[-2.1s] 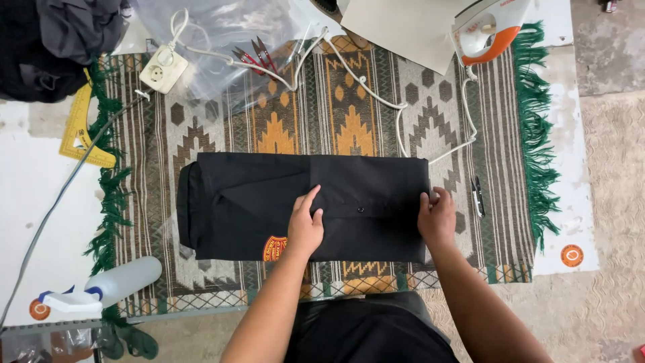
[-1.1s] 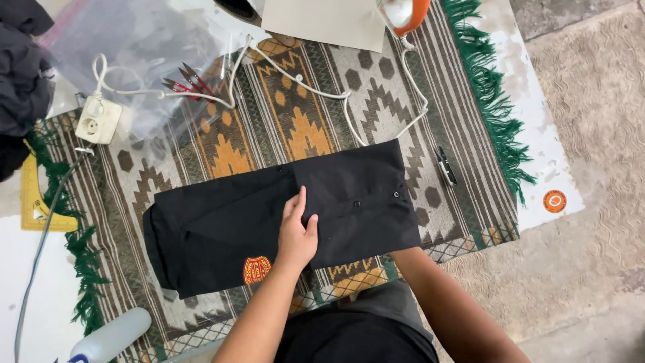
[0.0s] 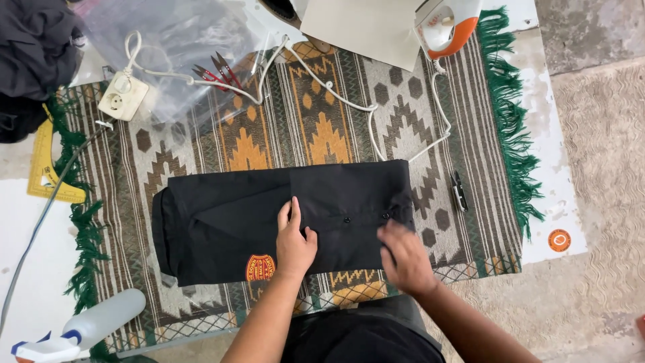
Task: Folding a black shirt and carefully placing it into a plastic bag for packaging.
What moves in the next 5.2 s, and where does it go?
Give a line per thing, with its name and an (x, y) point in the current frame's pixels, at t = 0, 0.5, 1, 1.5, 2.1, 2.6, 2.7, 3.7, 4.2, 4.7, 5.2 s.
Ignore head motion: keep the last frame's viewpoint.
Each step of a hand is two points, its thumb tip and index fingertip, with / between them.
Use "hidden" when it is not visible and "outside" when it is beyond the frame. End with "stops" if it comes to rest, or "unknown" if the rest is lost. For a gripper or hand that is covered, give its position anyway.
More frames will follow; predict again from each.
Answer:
black button-up shirt: (277, 222) (282, 221) (284, 220) (270, 226) (197, 239) (207, 236) (216, 233) (232, 226) (227, 225) (230, 219) (235, 225)
left hand: (307, 231)/(296, 197) (339, 212)/(326, 183) (334, 218)/(321, 191) (326, 215)/(311, 187) (231, 254)/(237, 231) (185, 251)/(181, 245) (176, 251)/(177, 244) (181, 248)/(176, 248) (184, 274)/(169, 250) (219, 222)/(202, 195) (209, 195)/(193, 171)
right hand: (383, 250)/(378, 235) (368, 191)/(380, 161) (402, 199)/(416, 199) (372, 221)/(382, 165) (197, 240)/(203, 226) (208, 195)/(203, 173) (253, 186)/(269, 161) (275, 165)/(287, 163) (244, 256)/(247, 206) (246, 259)/(250, 213) (274, 207)/(301, 201)

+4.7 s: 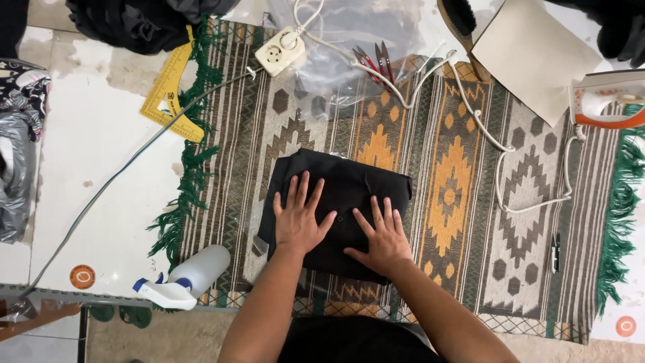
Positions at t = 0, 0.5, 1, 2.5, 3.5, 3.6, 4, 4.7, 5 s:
black button-up shirt: (340, 212) (338, 217) (298, 227) (405, 218) stops
left hand: (334, 212)/(322, 180) (333, 183)/(321, 153) (298, 234)/(303, 221) (351, 265)/(340, 254) (345, 252)/(336, 244) (344, 253)/(336, 248) (341, 267)/(333, 253) (389, 254)/(384, 218) (385, 254)/(381, 216)
right hand: (343, 256)/(355, 210) (378, 211)/(399, 212) (336, 302)/(329, 257) (430, 266)/(436, 268) (428, 265)/(437, 267) (433, 267)/(437, 269) (423, 280)/(435, 276) (393, 267)/(413, 237) (394, 266)/(415, 238)

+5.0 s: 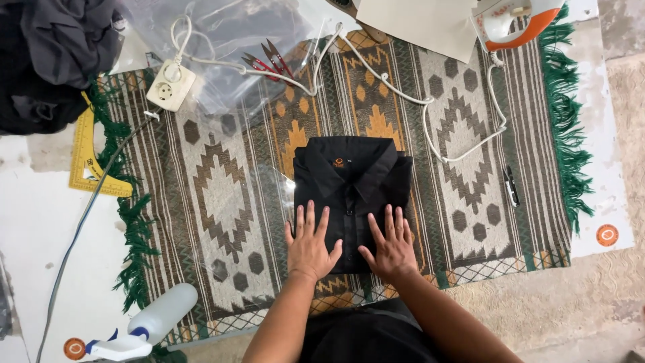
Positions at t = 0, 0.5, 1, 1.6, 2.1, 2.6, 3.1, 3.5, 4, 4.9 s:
black button-up shirt: (352, 202) (349, 200) (351, 201) (352, 204) (352, 205) (352, 203) (357, 209) (375, 206) (416, 199) (420, 217)
clear plastic bag: (272, 212) (272, 212) (272, 212) (272, 212) (272, 212) (272, 212) (272, 212) (272, 212) (283, 220) (275, 216)
left hand: (340, 241)/(326, 206) (350, 243)/(353, 212) (358, 241)/(343, 202) (343, 197)/(338, 181) (302, 223)/(289, 218) (309, 204)/(288, 204) (339, 228)/(324, 204) (382, 255)/(377, 231) (339, 276)/(312, 239) (340, 255)/(324, 240)
right hand: (358, 248)/(370, 215) (358, 215)/(363, 206) (356, 248)/(359, 250) (358, 195)/(357, 182) (384, 208)/(409, 200) (385, 202)/(401, 202) (365, 216)/(372, 216) (366, 209)/(378, 210) (420, 204)/(425, 208) (424, 228)/(428, 222)

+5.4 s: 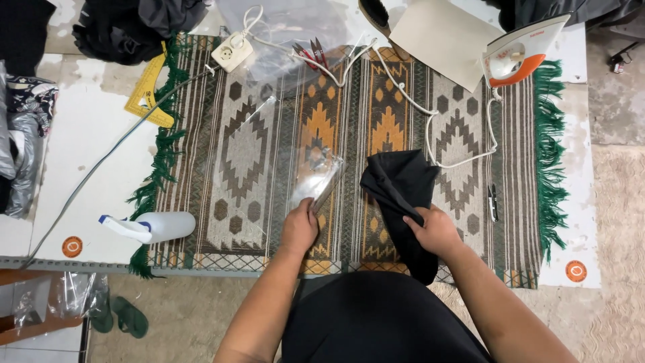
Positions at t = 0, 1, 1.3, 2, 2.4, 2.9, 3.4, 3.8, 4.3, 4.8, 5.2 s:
black button-up shirt: (405, 205) (410, 206) (406, 210) (408, 205) (415, 213) (412, 219) (376, 237) (370, 229) (377, 237) (364, 229) (371, 217)
clear plastic bag: (282, 161) (285, 155) (284, 158) (290, 159) (312, 143) (323, 139) (317, 124) (313, 121) stops
left hand: (312, 216)/(313, 202) (309, 155)/(313, 155) (248, 181)/(249, 178) (290, 218)/(288, 219) (325, 227)/(325, 201) (333, 210)/(335, 208) (332, 189)/(331, 186) (318, 190)/(329, 176) (324, 200)/(323, 191) (322, 207)/(322, 190) (316, 199)/(327, 181)
right hand: (409, 219)/(411, 215) (411, 221)/(415, 215) (406, 228)/(411, 221) (410, 227)/(414, 215) (421, 230)/(422, 216) (419, 236)/(415, 217) (392, 252)/(388, 206) (382, 237)/(377, 210) (394, 251)/(389, 231) (377, 234)/(371, 224) (384, 227)/(380, 213)

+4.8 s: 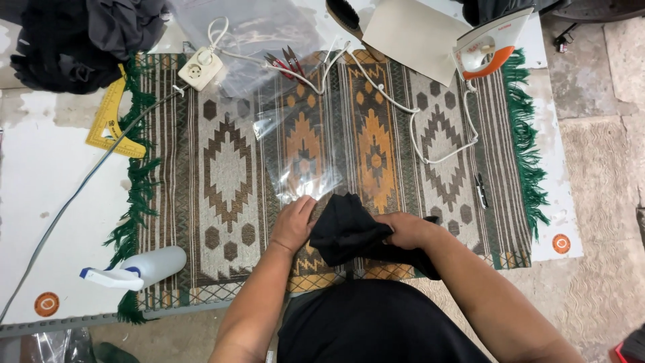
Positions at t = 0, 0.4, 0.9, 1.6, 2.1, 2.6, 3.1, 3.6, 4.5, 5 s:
black button-up shirt: (365, 237) (369, 223) (358, 227) (356, 226) (341, 220) (341, 224) (328, 222) (321, 225) stops
left hand: (317, 220)/(315, 202) (313, 214)/(322, 194) (304, 218)/(321, 192) (296, 211)/(315, 195) (290, 201)/(304, 189) (301, 197)/(308, 187) (300, 204)/(310, 198) (294, 210)/(302, 209) (288, 217)/(273, 196) (286, 221)/(249, 206)
right hand: (379, 241)/(371, 231) (384, 231)/(377, 217) (374, 236)/(363, 218) (356, 227)/(355, 199) (356, 226)/(332, 200) (346, 216)/(341, 184) (328, 222)/(335, 185) (316, 235)/(323, 189) (325, 209)/(341, 191) (362, 155)/(360, 165)

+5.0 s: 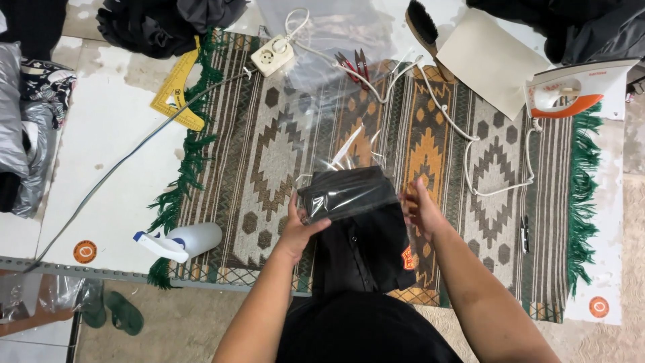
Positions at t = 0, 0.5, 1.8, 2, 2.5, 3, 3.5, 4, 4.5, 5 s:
black button-up shirt: (359, 230) (360, 228) (365, 229) (364, 233) (372, 222) (373, 237) (367, 231) (366, 213) (353, 200) (350, 193)
clear plastic bag: (345, 151) (360, 160) (370, 170) (368, 176) (379, 163) (374, 166) (369, 170) (364, 171) (356, 172) (354, 166)
left hand: (327, 223)/(289, 198) (349, 201)/(324, 187) (340, 229)/(326, 223) (324, 232)/(317, 227) (320, 207)/(336, 208) (327, 213)/(346, 217) (340, 224)/(353, 231) (364, 225)/(383, 228) (400, 229)/(387, 192) (405, 231)/(406, 219)
right hand: (419, 174)/(408, 182) (402, 202)/(410, 190) (388, 239)/(394, 237) (391, 245)/(399, 237) (404, 221)/(404, 228) (408, 238)/(407, 233) (388, 268)/(392, 241) (355, 283)/(388, 234) (380, 267)/(386, 239) (382, 262)/(387, 258)

